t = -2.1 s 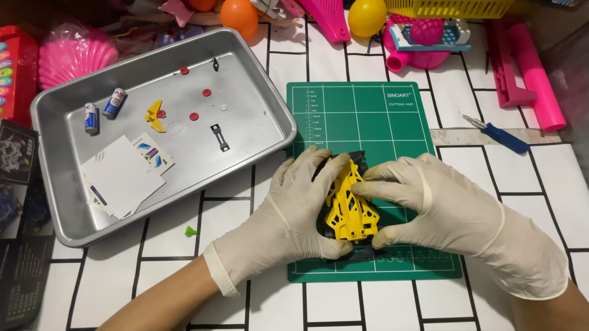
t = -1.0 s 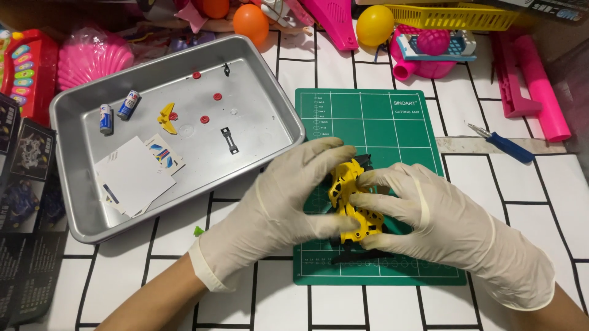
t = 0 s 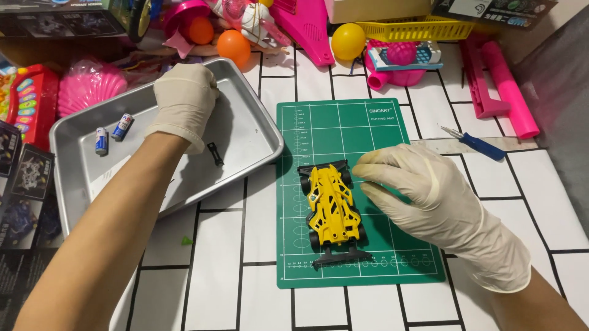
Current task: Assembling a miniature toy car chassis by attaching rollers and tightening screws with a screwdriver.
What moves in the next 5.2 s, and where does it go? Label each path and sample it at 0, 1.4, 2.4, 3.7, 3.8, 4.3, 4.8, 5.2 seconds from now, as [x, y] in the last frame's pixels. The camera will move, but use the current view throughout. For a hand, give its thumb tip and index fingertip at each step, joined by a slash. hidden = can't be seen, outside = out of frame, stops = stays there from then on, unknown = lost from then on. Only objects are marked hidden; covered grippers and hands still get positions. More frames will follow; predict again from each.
left hand: [215, 93]/[214, 92] [328, 214]/[321, 179] [333, 216]/[320, 163] stops
right hand: [361, 179]/[357, 174] [347, 209]/[346, 200] [357, 230]/[338, 246] [351, 236]/[345, 243] [350, 236]/[345, 241] [350, 229]/[356, 242] [345, 233]/[358, 244] [346, 231]/[360, 245]

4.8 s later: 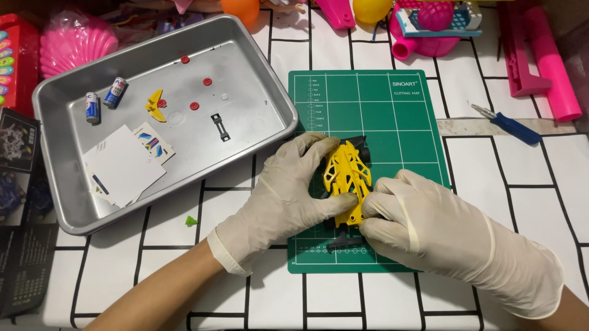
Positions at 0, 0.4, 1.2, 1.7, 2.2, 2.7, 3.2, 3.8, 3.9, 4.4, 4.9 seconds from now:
yellow spoiler wing: [155, 106] [155, 106] [155, 106] [157, 102] [159, 98] [250, 107] [337, 209] [355, 215] [355, 217] [359, 221] [363, 219]
left hand: [351, 199]/[341, 142] [352, 200]/[340, 142] [336, 166]/[331, 122] [150, 109]/[157, 95] [143, 94]/[149, 91] [243, 104]/[251, 106] [337, 193]/[334, 208] [350, 255]/[362, 191] [353, 261]/[367, 205] [347, 210]/[346, 209] [349, 210]/[348, 215]
right hand: [365, 218]/[379, 231] [366, 216]/[382, 232] [375, 198]/[370, 192] [376, 197]/[369, 192] [380, 188]/[375, 184] [383, 176]/[375, 176] [367, 202]/[349, 199] [374, 211]/[369, 199] [379, 211]/[370, 207] [373, 209]/[371, 211] [373, 206]/[389, 217]

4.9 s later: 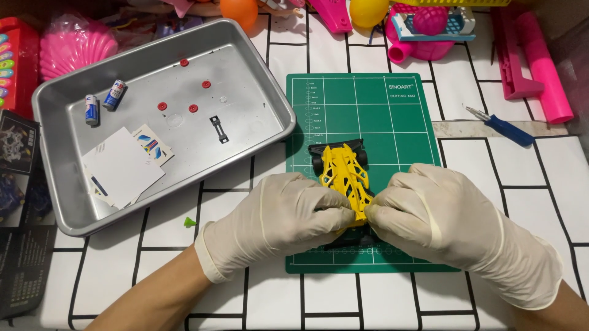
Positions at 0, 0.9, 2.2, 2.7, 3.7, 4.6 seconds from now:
left hand: [345, 211]/[344, 215] [333, 214]/[344, 219] [337, 229]/[335, 224] [339, 220]/[350, 213] [343, 234]/[344, 223] [275, 137]/[286, 123]
right hand: [369, 207]/[384, 218] [363, 214]/[388, 227] [355, 226]/[387, 230] [366, 212]/[366, 212] [357, 220]/[368, 222] [374, 188]/[377, 180]

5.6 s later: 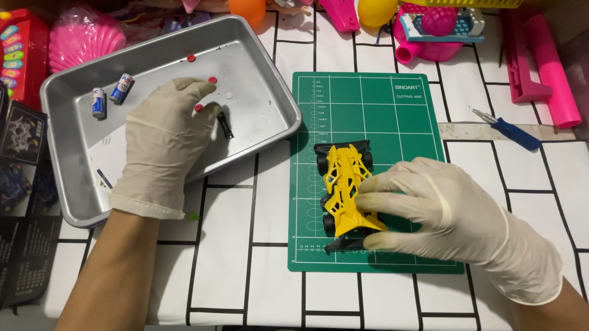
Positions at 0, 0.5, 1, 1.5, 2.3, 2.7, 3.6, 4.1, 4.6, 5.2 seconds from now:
yellow spoiler wing: [359, 223] [344, 224] [343, 225] [343, 227] [343, 226] [343, 226] [344, 225] [344, 220] [353, 203] [354, 194]
left hand: [216, 107]/[213, 83] [337, 259]/[352, 186] [343, 228]/[366, 176] [353, 232]/[367, 176] [353, 231]/[368, 175] [355, 227]/[368, 174] [345, 253]/[366, 170] [346, 234]/[364, 160] [262, 137]/[283, 117] [238, 147]/[239, 143]
right hand: [361, 243]/[360, 204] [359, 226]/[347, 207] [362, 220]/[348, 207] [352, 224]/[348, 207] [355, 216]/[348, 208] [355, 212]/[352, 210] [363, 227]/[352, 207] [363, 213]/[358, 207] [366, 201]/[360, 183] [370, 189]/[364, 172]

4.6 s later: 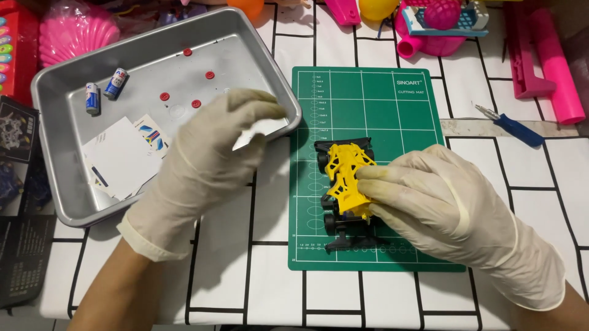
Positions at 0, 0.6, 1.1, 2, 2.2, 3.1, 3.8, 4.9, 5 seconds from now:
yellow and black toy car: [349, 184] [349, 181] [349, 182] [350, 181] [351, 180] [353, 173] stops
yellow spoiler wing: [354, 203] [356, 194] [356, 195] [355, 196] [356, 195] [361, 183] stops
long black plastic bracket: hidden hidden [237, 113] [320, 184] [323, 182] hidden hidden hidden hidden
left hand: [262, 135]/[283, 115] [237, 146]/[237, 141] [222, 121]/[235, 104] [313, 190]/[325, 171] [317, 192]/[323, 174] [330, 182]/[335, 166] [329, 172]/[336, 161] [334, 179]/[345, 157] [336, 178]/[339, 156]
right hand: [367, 201]/[361, 183] [371, 188]/[366, 171] [369, 190]/[365, 172] [366, 189]/[365, 173] [365, 189]/[364, 173] [371, 178]/[371, 163] [369, 179]/[368, 165] stops

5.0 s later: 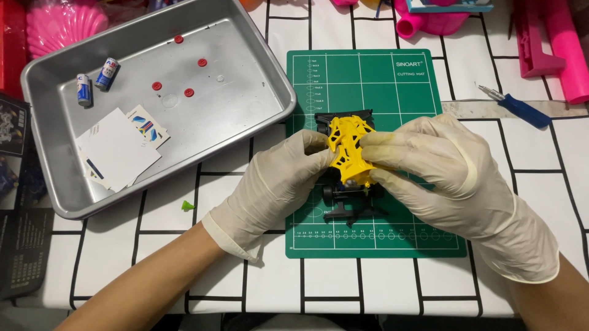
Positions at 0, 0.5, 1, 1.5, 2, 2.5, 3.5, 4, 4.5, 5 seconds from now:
yellow spoiler wing: [356, 169] [356, 169] [354, 176] [359, 187] [348, 188] [361, 188] [361, 185] [361, 185] [360, 176] [354, 178]
left hand: [332, 163]/[336, 141] [321, 165]/[335, 148] [309, 149]/[318, 143] [343, 195]/[336, 125] [349, 217]/[333, 110] [374, 170]/[354, 110] [367, 152]/[345, 117] [367, 151]/[346, 115] [361, 138]/[344, 101] [361, 141]/[345, 103]
right hand: [368, 166]/[365, 151] [368, 165]/[365, 150] [362, 172]/[360, 157] [363, 186]/[356, 180] [365, 197]/[368, 183] [389, 234]/[349, 220] [385, 212]/[384, 204] [388, 198]/[381, 205] [378, 202]/[374, 190] [371, 186]/[371, 191]

